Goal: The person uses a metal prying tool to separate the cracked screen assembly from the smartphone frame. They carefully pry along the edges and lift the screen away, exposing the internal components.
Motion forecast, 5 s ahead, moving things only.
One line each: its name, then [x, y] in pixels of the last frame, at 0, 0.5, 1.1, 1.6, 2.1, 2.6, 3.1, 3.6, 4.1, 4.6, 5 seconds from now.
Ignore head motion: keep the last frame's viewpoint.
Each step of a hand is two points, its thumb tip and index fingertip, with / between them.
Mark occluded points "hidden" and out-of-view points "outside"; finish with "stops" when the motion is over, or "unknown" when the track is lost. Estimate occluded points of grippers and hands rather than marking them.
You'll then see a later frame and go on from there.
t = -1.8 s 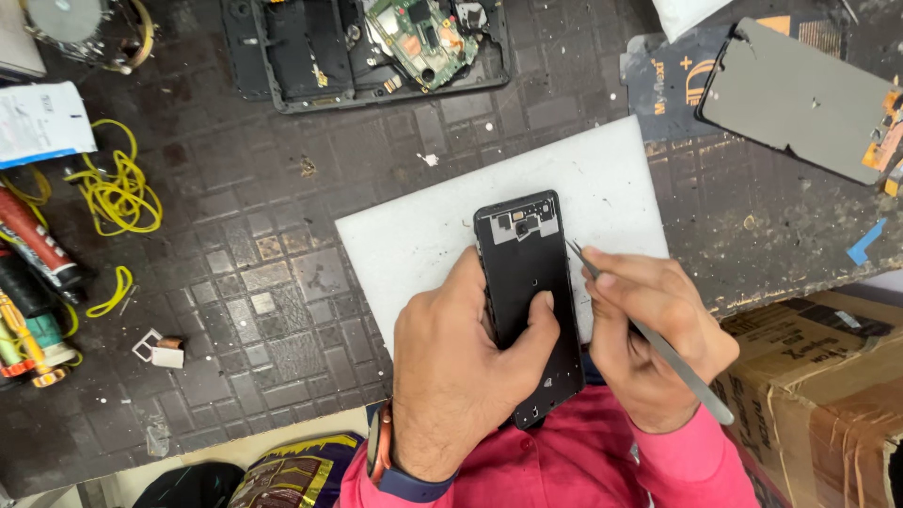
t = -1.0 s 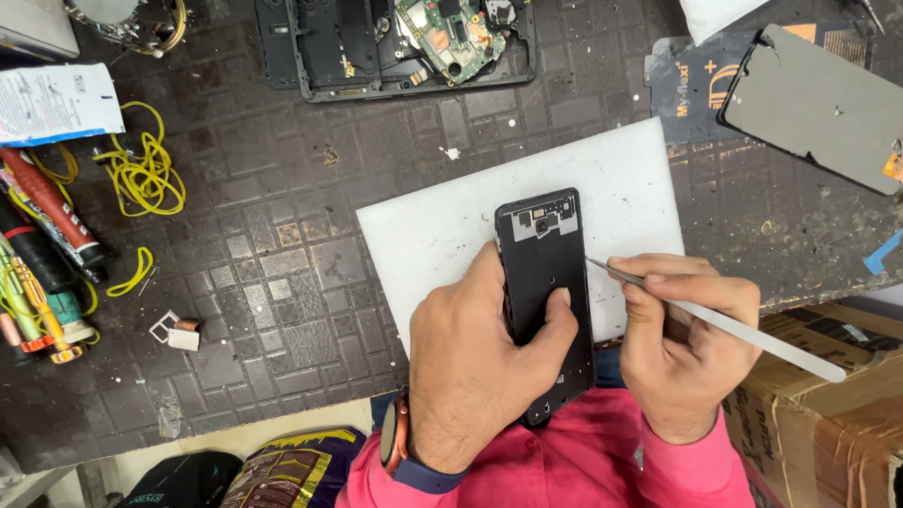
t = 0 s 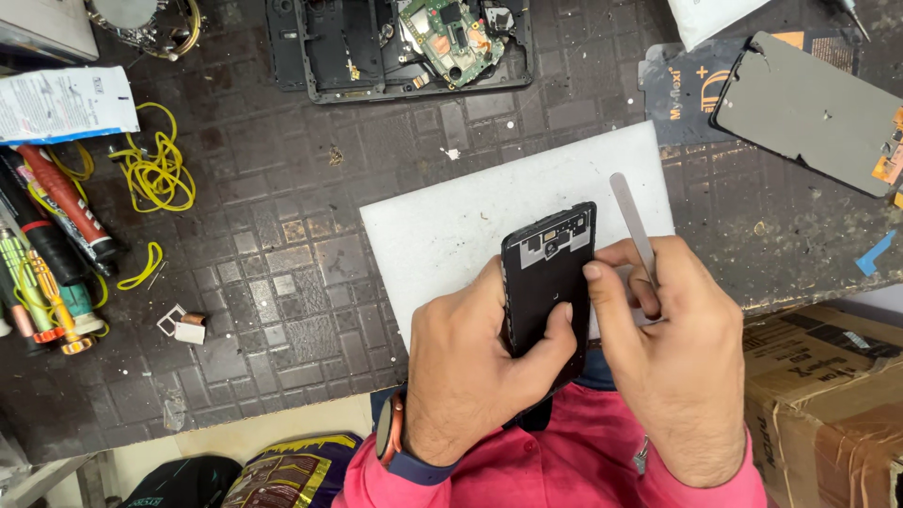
metal tweezers: [645, 251] [615, 238] [655, 261] [611, 252] [606, 245] [679, 280] [744, 285] [771, 307] [699, 229] [703, 236] [703, 242]
left hand: [565, 307]/[545, 264] [562, 300]/[533, 271] [570, 304]/[537, 271] [565, 306]/[539, 264] [564, 303]/[528, 279] [565, 298]/[531, 270] [559, 303]/[523, 244] [548, 299]/[501, 195] [545, 296]/[512, 198] [546, 293]/[510, 188] [547, 291]/[509, 190]
right hand: [592, 267]/[616, 252] [604, 264]/[624, 257] [616, 273]/[625, 262] [590, 266]/[615, 265] [586, 265]/[613, 256] [681, 307]/[662, 316] [703, 302]/[705, 297] [682, 284]/[689, 273] [625, 245]/[637, 226] [623, 246]/[643, 234] [617, 246]/[640, 234]

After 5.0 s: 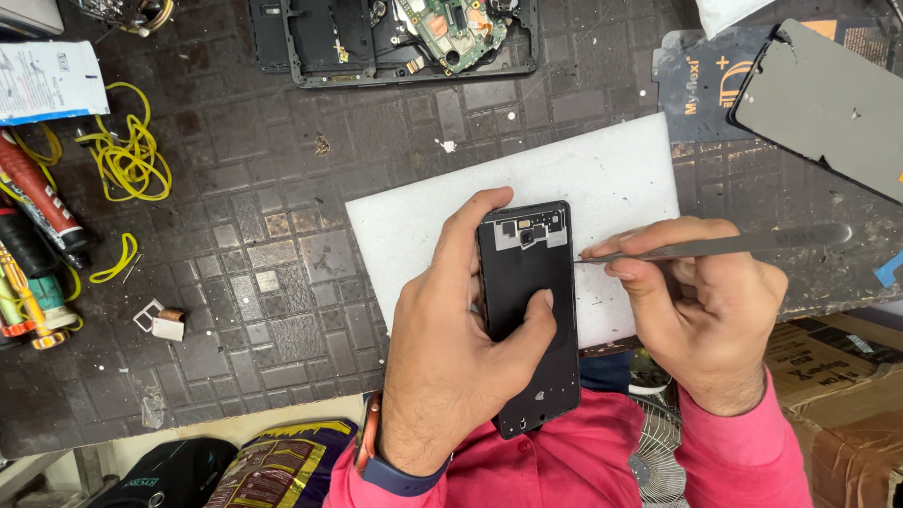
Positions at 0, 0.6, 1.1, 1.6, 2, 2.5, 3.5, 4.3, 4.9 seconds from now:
metal tweezers: [713, 247] [703, 258] [701, 259] [707, 267] [755, 328] [661, 384] [638, 390] [624, 392] [639, 392]
right hand: [618, 247]/[644, 235] [607, 259]/[627, 250] [611, 276]/[626, 264] [614, 273]/[629, 260] [654, 291]/[680, 280] [611, 338]/[653, 341] [598, 327]/[625, 339] [585, 328]/[610, 349] [588, 320]/[622, 346]

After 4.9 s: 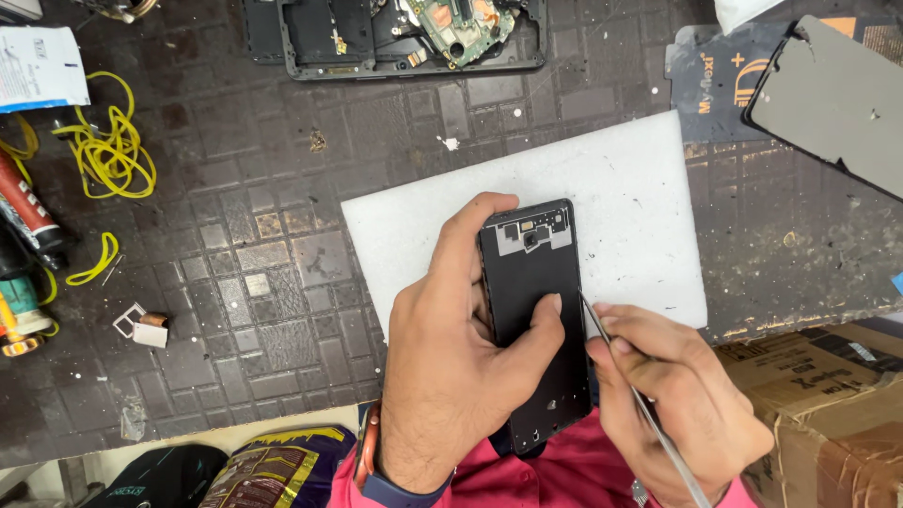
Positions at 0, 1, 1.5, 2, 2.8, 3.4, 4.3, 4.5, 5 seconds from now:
metal tweezers: [646, 409] [639, 408] [646, 394] [646, 391] [649, 402] [668, 369] [598, 300] [633, 292] [722, 281]
right hand: [593, 332]/[628, 360] [598, 336]/[624, 362] [597, 323]/[628, 358] [602, 312]/[627, 346] [600, 322]/[626, 353] [606, 306]/[637, 274] [599, 295]/[606, 274] [622, 275]/[623, 268] [678, 251]/[672, 259]

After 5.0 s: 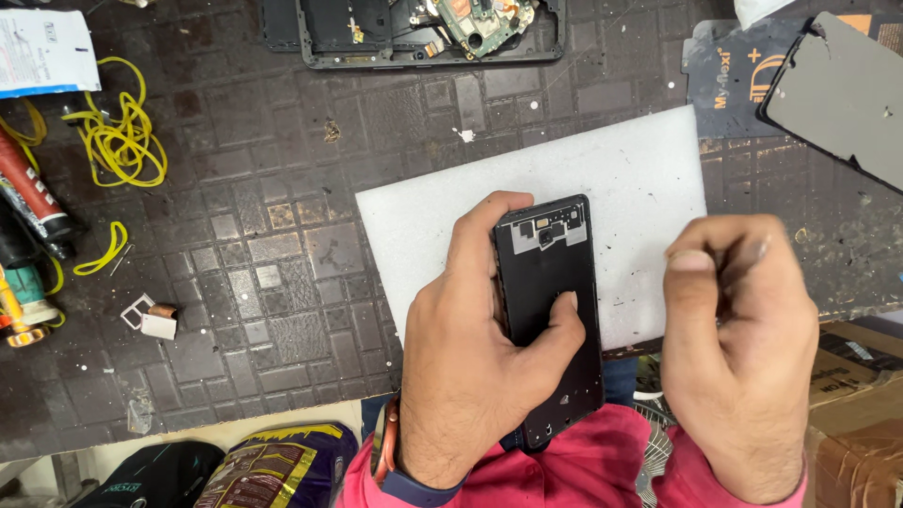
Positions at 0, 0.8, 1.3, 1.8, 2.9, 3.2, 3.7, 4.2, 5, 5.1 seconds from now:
metal tweezers: [736, 277] [722, 393] [702, 390] [695, 391] [661, 410] [653, 395] [652, 416] [656, 404] [677, 347] [669, 347]
right hand: [692, 246]/[686, 255] [651, 329]/[708, 336] [628, 326]/[684, 335] [625, 328]/[681, 336] [612, 331]/[645, 349] [612, 319]/[640, 350] [603, 335]/[634, 365] [605, 327]/[639, 358] [613, 279]/[653, 304] [610, 278]/[648, 307]

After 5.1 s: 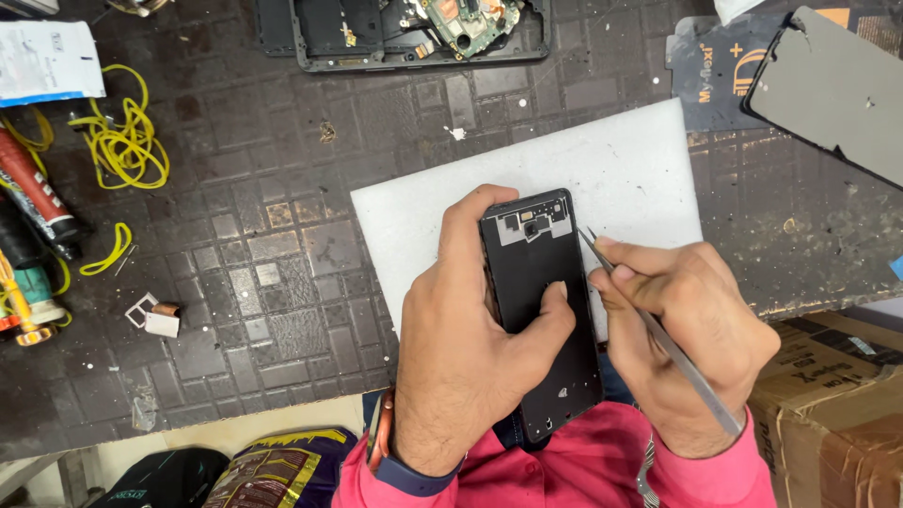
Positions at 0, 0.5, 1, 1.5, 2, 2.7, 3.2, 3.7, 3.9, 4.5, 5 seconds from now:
black smartphone frame: [542, 313] [546, 321] [545, 325] [545, 335] [545, 347] [543, 358] [550, 351] stops
metal tweezers: [659, 333] [668, 326] [643, 334] [823, 357] [708, 331] [668, 310] [651, 277] [654, 272] [659, 267] [749, 281] [668, 282]
left hand: [554, 286]/[507, 190] [557, 296]/[507, 197] [561, 294]/[514, 196] [566, 322]/[526, 236] [563, 344]/[530, 268] [566, 347]/[539, 270] [568, 340]/[538, 262] [568, 338]/[538, 261] [575, 339]/[543, 264] stops
right hand: [601, 268]/[637, 294] [601, 257]/[639, 281] [590, 264]/[624, 288] [737, 295]/[716, 273] [627, 286]/[633, 270] [613, 286]/[636, 278] [597, 275]/[626, 269] [605, 275]/[628, 275] [609, 280]/[630, 276] [713, 258]/[721, 268] [609, 276]/[626, 257]

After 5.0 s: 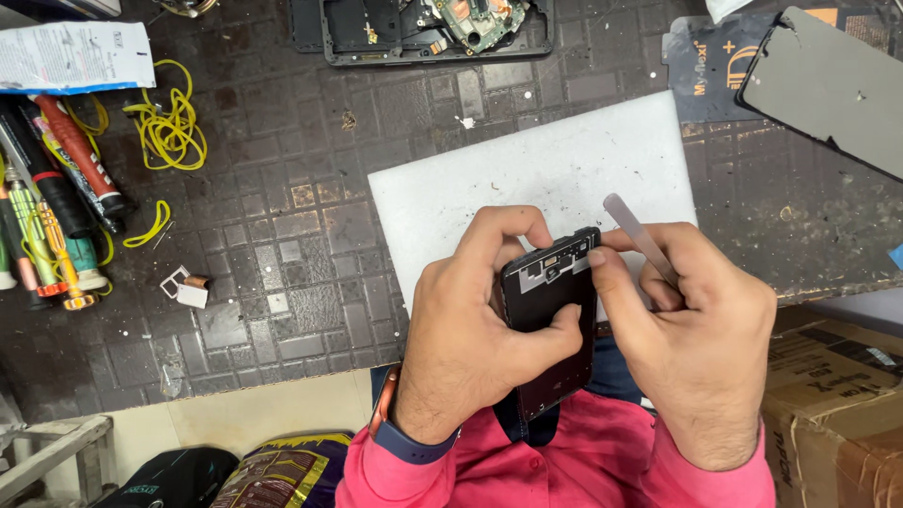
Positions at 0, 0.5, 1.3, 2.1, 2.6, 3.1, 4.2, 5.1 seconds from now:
metal tweezers: [657, 258] [632, 256] [704, 416] [647, 262] [579, 241] [578, 227] [656, 226] [566, 229]
left hand: [573, 310]/[537, 235] [571, 308]/[535, 235] [569, 303]/[530, 234] [570, 302]/[533, 233] [580, 296]/[528, 231] [576, 298]/[528, 227] [572, 300]/[528, 226] [568, 304]/[526, 219]
right hand: [604, 254]/[619, 237] [618, 243]/[625, 238] [658, 387]/[649, 389] [597, 248]/[621, 217] [578, 238]/[603, 213] [583, 233]/[604, 213] [614, 230]/[626, 210] [575, 241]/[595, 213]

